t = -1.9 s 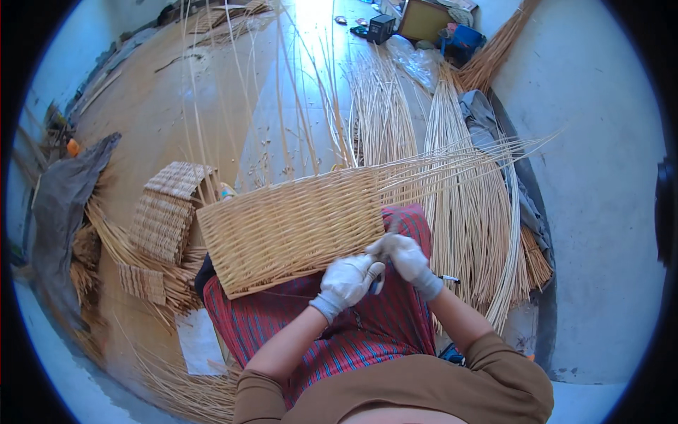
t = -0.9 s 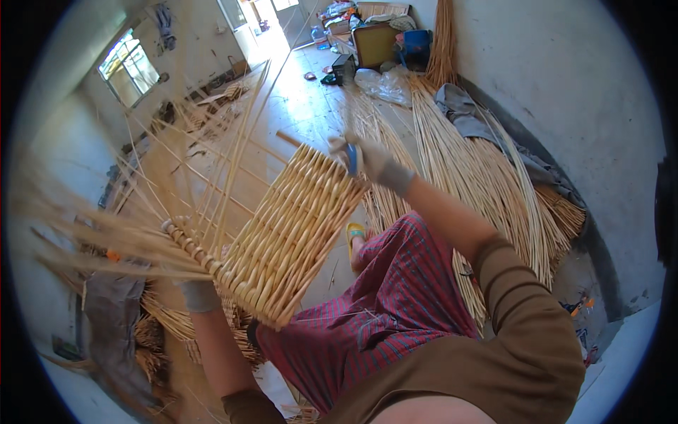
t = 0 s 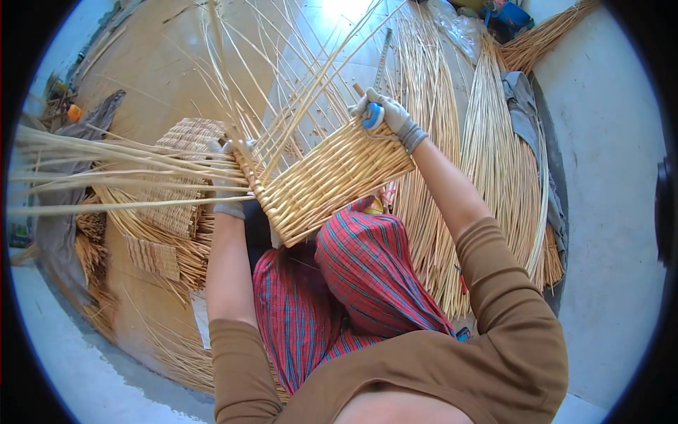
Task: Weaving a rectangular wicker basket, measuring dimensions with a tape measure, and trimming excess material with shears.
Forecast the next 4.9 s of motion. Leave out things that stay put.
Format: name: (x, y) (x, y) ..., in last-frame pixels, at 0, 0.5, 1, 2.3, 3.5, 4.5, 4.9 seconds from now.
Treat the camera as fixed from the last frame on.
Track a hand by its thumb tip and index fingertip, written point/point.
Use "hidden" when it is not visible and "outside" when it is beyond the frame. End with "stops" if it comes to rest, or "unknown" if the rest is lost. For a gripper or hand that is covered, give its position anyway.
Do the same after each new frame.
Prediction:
rectangular wicker basket: (316, 175) (320, 182) (310, 158) (321, 205) (319, 194) (330, 208) (320, 210)
blue and white tape measure: (373, 116) (388, 133) (406, 109) (419, 316) stops
left hand: (216, 142)/(237, 139) (212, 164)/(227, 156) (172, 130)/(193, 124) (348, 243)/(334, 215) (264, 278)/(250, 272) (182, 321)/(180, 293) (176, 327)/(173, 297)
right hand: (368, 88)/(358, 109) (390, 104)/(373, 121) (425, 75)/(396, 98) (390, 232)/(394, 207) (358, 266)/(351, 253) (295, 380)/(303, 361) (365, 209)/(347, 237)

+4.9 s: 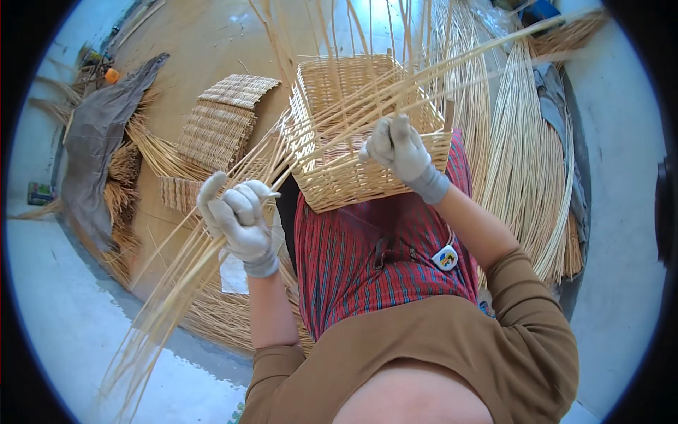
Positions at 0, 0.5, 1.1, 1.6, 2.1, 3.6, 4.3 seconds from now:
rectangular wicker basket: (362, 129) (364, 128) (367, 131) (365, 131) (365, 130) (364, 126) (364, 102)
left hand: (212, 202)/(219, 169) (329, 173)/(293, 162) (328, 165)/(302, 147) (319, 165)/(296, 152) (318, 163)/(296, 152) (309, 162)/(302, 155) (309, 167)/(300, 158)
right hand: (403, 116)/(385, 148) (391, 138)/(392, 132) (391, 131)/(391, 115) (357, 108)/(361, 90) (335, 115)/(325, 64) (225, 79)/(211, 50) unknown

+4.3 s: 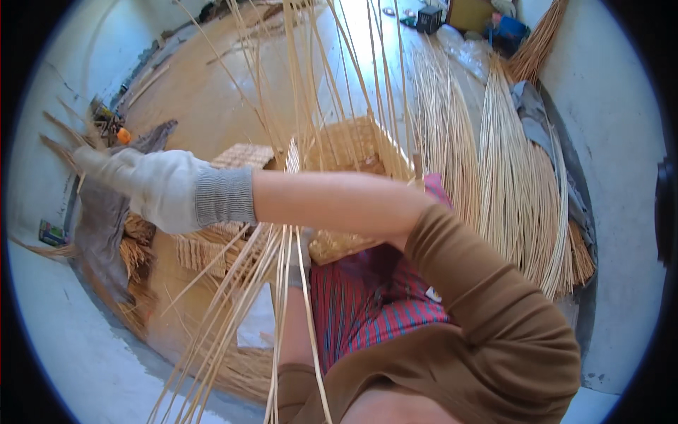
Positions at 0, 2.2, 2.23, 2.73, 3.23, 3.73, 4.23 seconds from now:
rectangular wicker basket: (350, 164) (356, 188) stops
left hand: (308, 226)/(301, 219) (351, 201)/(352, 209) (353, 202)/(353, 209) (348, 203)/(338, 204) (387, 184)/(382, 188) (415, 202)/(409, 183) (404, 196)/(399, 163)
right hand: (136, 234)/(82, 185) (405, 177)/(405, 165) (396, 176)/(395, 157) (449, 173)/(442, 171) (412, 129)/(409, 124) (442, 144)/(426, 156) (455, 177)/(438, 179)

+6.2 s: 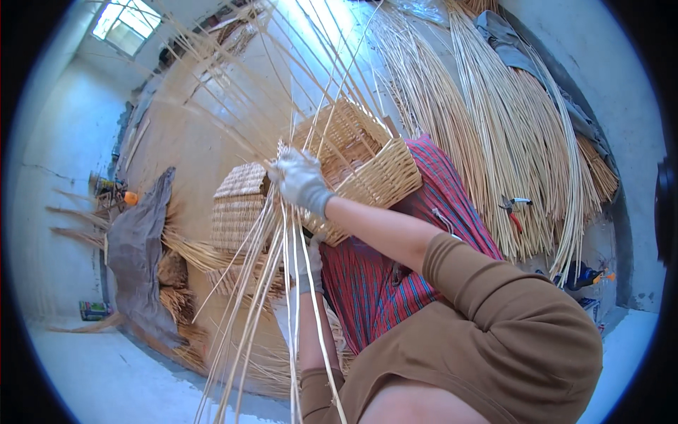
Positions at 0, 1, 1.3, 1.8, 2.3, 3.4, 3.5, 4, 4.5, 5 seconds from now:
blue and white tape measure: (455, 250) (455, 250) (455, 250) (455, 250) (455, 250) (455, 250) (455, 250) (398, 241) (380, 134) (365, 137)
left hand: (322, 239)/(296, 224) (327, 237)/(310, 234) (328, 237)/(309, 223) (332, 193)/(329, 195) (327, 189)/(327, 196) (357, 166)/(350, 172) (356, 182)/(342, 177) (396, 244)/(395, 240) (249, 208)/(263, 198) (270, 198)/(272, 194)
right hand: (277, 177)/(278, 164) (263, 180)/(252, 169) (346, 163)/(342, 162) (369, 159)/(375, 153) (392, 143)/(388, 133) (426, 149)/(423, 141) (434, 215)/(428, 202) (402, 248)/(381, 215) (378, 137)/(387, 131) (363, 140)/(374, 133)

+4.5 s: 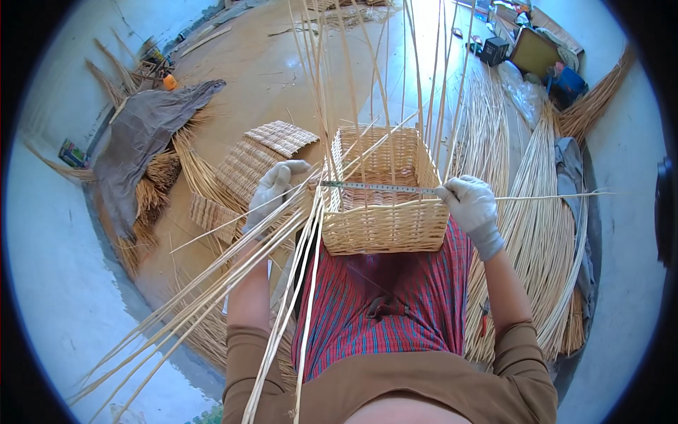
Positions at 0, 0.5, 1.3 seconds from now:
blue and white tape measure: (449, 193) (435, 186) (478, 180)
left hand: (290, 172)/(305, 171) (312, 176)/(315, 173) (308, 178)/(310, 173)
right hand: (439, 191)/(448, 190) (426, 185)/(437, 184) (465, 176)/(475, 176)

